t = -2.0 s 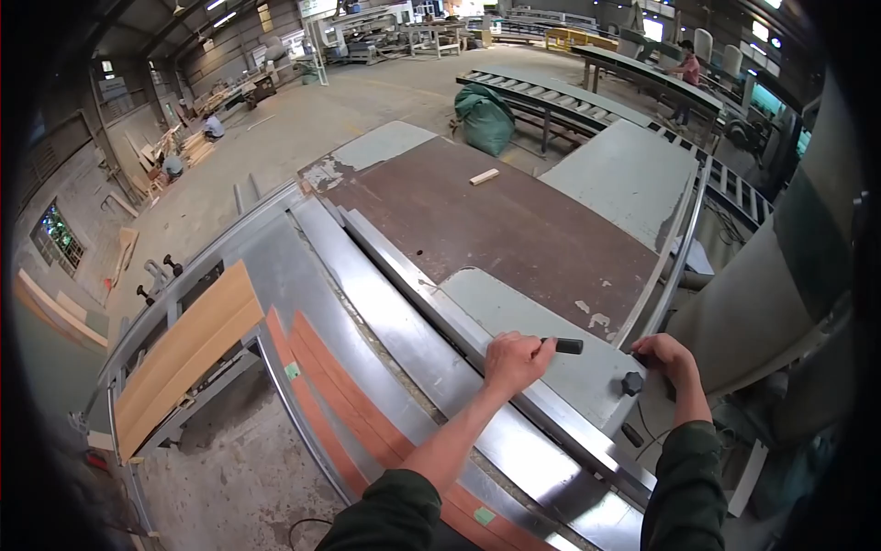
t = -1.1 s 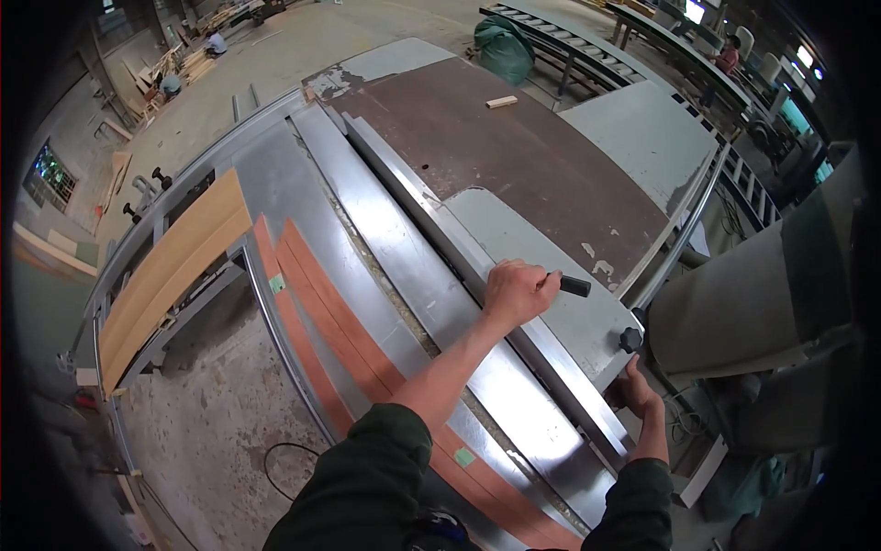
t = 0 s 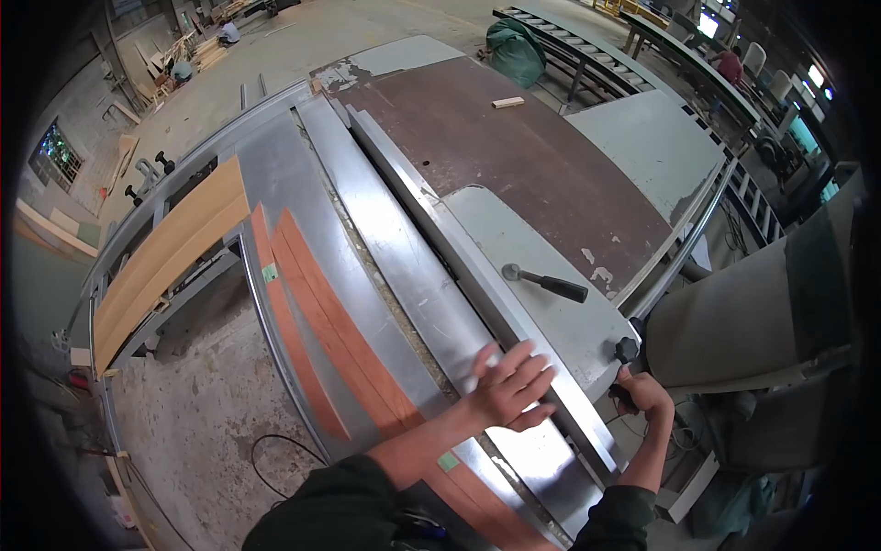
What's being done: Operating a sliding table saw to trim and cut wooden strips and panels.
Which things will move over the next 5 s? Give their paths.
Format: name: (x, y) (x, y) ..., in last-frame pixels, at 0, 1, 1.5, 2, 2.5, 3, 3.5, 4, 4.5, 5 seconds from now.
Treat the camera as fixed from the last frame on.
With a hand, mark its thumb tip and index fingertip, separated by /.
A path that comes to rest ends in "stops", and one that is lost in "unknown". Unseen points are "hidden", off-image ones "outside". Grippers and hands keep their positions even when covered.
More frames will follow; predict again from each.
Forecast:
narrow wooden strip with one reddish face: (286, 320) (286, 320) (286, 320) (286, 320) (286, 320) (286, 320) (293, 331) (290, 340) (361, 414) (515, 400)
left hand: (551, 405)/(550, 371) (569, 356)/(569, 324) (571, 360)/(568, 333) (575, 351)/(577, 313) (576, 343)/(570, 313) (503, 355)/(497, 342) (334, 376)/(303, 364) (321, 372)/(329, 374) (365, 397)/(388, 395) (485, 349)/(484, 360)
right hand: (620, 363)/(614, 398) (618, 361)/(614, 392) (611, 363)/(607, 396) (616, 361)/(614, 395) (619, 377)/(605, 405) (647, 402)/(654, 395) (476, 532)/(498, 518) (477, 516)/(496, 502) (465, 507)/(472, 488) (596, 494)/(590, 496)

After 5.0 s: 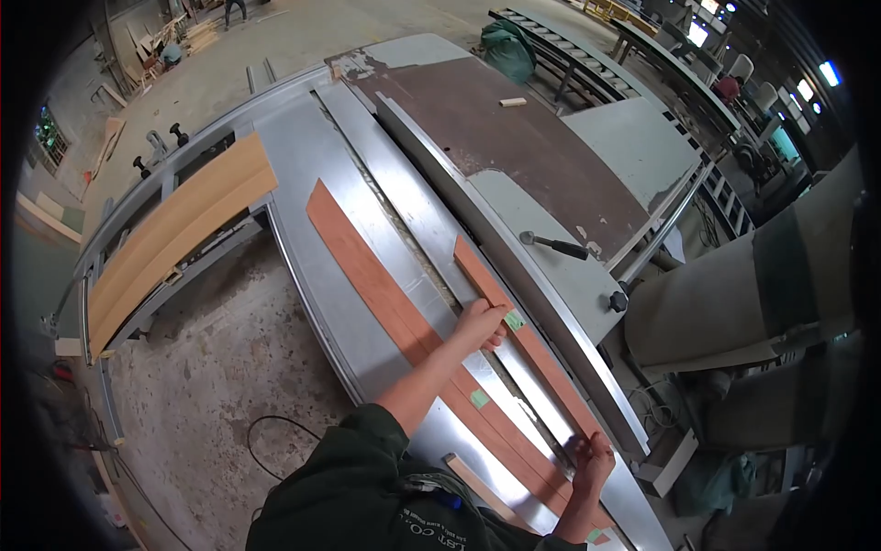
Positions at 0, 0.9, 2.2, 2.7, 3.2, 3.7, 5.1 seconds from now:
narrow wooden strip with one reddish face: (531, 344) (497, 272) (491, 264) (523, 336) (478, 388) (204, 392) (204, 245)
left hand: (505, 301)/(503, 313) (469, 238)/(451, 232) (463, 228)/(448, 224) (509, 304)/(482, 292) (483, 439)/(482, 425) (232, 422)/(229, 401) (189, 280)/(203, 283)
right hand: (600, 435)/(594, 438) (528, 344)/(526, 333) (528, 337)/(522, 326) (556, 409)/(566, 392) (485, 470)/(472, 466) (153, 379)/(168, 288) (253, 209)/(249, 217)

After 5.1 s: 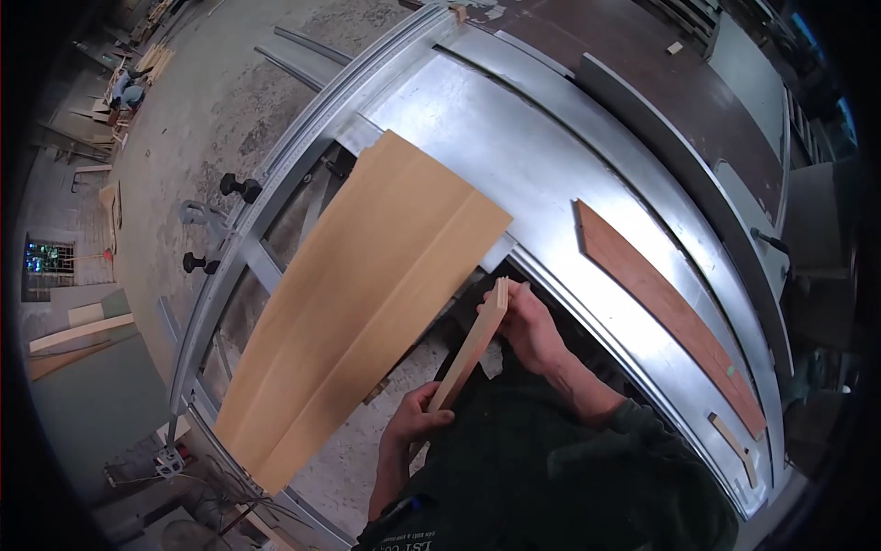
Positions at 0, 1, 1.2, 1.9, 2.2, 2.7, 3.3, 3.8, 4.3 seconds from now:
narrow wooden strip with one reddish face: (464, 361) (467, 406) (487, 408) (478, 384) (478, 381) (484, 390) (494, 403) (497, 400) (491, 393)
left hand: (453, 407)/(457, 390) (467, 431)/(454, 415) (484, 425)/(473, 406) (478, 402)/(464, 379) (475, 405)/(467, 383) (479, 410)/(466, 389) (486, 429)/(476, 419) (485, 426)/(478, 408) (477, 405)/(477, 408)
right hand: (524, 282)/(493, 282) (519, 381)/(501, 359) (515, 395)/(510, 359) (520, 326)/(515, 314) (525, 333)/(521, 314) (537, 334)/(528, 314) (542, 335)/(532, 319) (549, 330)/(535, 319) (537, 329)/(527, 314)

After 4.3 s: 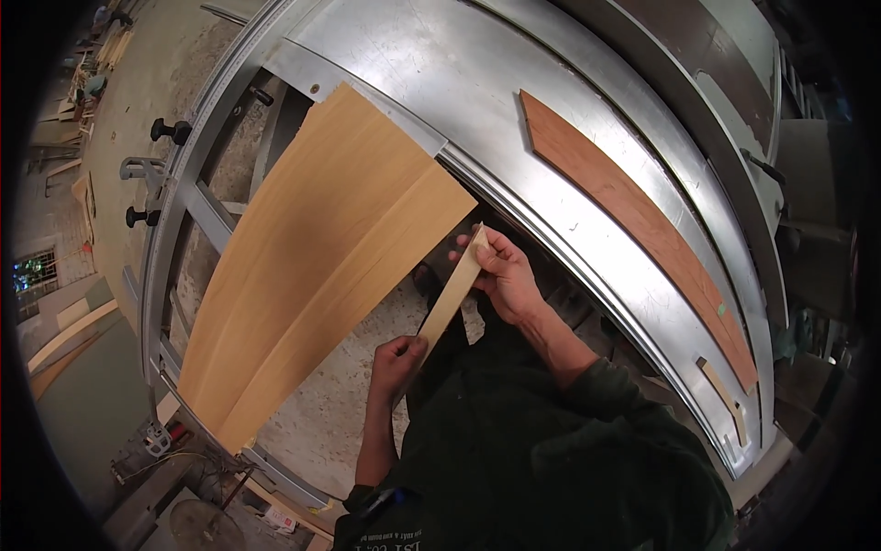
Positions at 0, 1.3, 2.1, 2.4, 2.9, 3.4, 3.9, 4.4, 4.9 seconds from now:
narrow wooden strip with one reddish face: (435, 324) (378, 304) (365, 302) (360, 301) (346, 318) (342, 319) (338, 336) (364, 368) (388, 371)
wide light wood panel: (314, 262) (314, 262) (316, 253) (310, 257) (298, 278) (296, 281) (297, 280) (286, 284) (286, 284)
left hand: (422, 338)/(426, 343) (356, 333)/(354, 320) (356, 326)/(351, 313) (352, 326)/(347, 313) (339, 347)/(325, 333) (337, 352)/(329, 348) (332, 360)/(321, 351) (351, 388)/(343, 378) (388, 403)/(379, 395)
right hand: (481, 244)/(471, 228) (433, 239)/(440, 227) (428, 234)/(434, 214) (421, 238)/(431, 225) (405, 280)/(416, 264) (404, 278)/(411, 260) (396, 294)/(407, 276) (418, 307)/(422, 286) (418, 306)/(415, 282)

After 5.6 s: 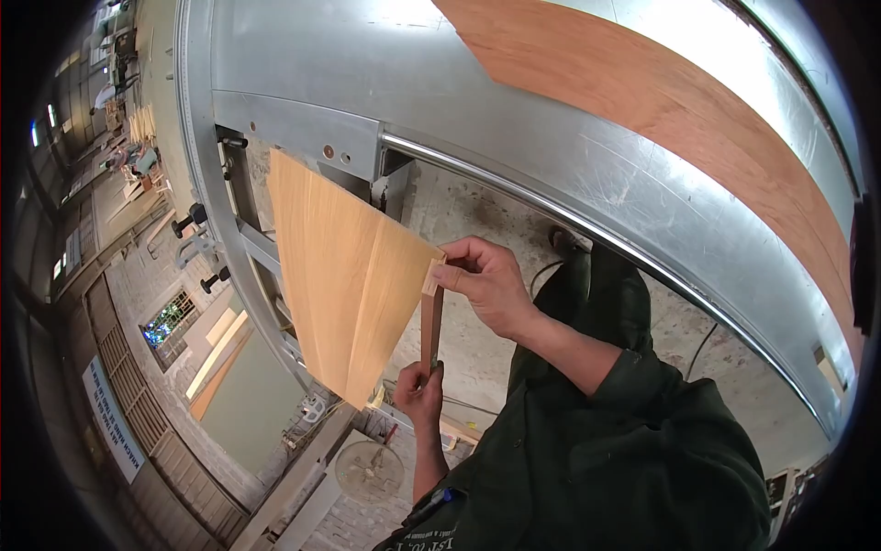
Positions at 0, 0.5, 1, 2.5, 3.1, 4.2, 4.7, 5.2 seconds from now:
narrow wooden strip with one reddish face: (429, 337) (433, 332) (460, 384) (793, 312) (761, 308) stops
left hand: (438, 367)/(427, 367) (437, 363)/(427, 359) (443, 392)/(427, 385) (798, 330)/(814, 315) unknown
right hand: (438, 272)/(435, 259) (446, 269)/(448, 261) (527, 366)/(529, 314) unknown

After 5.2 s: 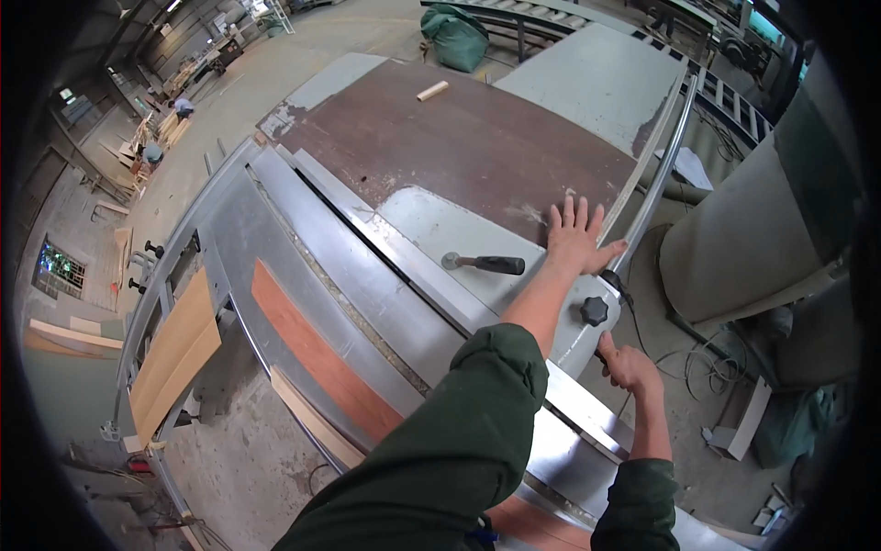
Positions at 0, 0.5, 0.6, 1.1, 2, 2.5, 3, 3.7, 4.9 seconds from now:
narrow wooden strip with one reddish face: (319, 424) (319, 424) (319, 424) (319, 424) (357, 456) (417, 417) (478, 427) (481, 353) (417, 281)
left hand: (630, 250)/(606, 210) (628, 234)/(603, 197) (640, 275)/(622, 246) (574, 337)/(561, 291) (334, 399)/(314, 397) (396, 381)/(406, 362) (467, 422)/(477, 401) (451, 331)/(442, 317) (379, 263)/(371, 249)
right hand: (606, 332)/(614, 379) (612, 323)/(611, 375) (626, 329)/(612, 379) (614, 346)/(610, 370) (469, 541)/(473, 523) (533, 522)/(555, 506) (506, 516)/(514, 509) (522, 413)/(506, 396) (440, 332)/(416, 309)

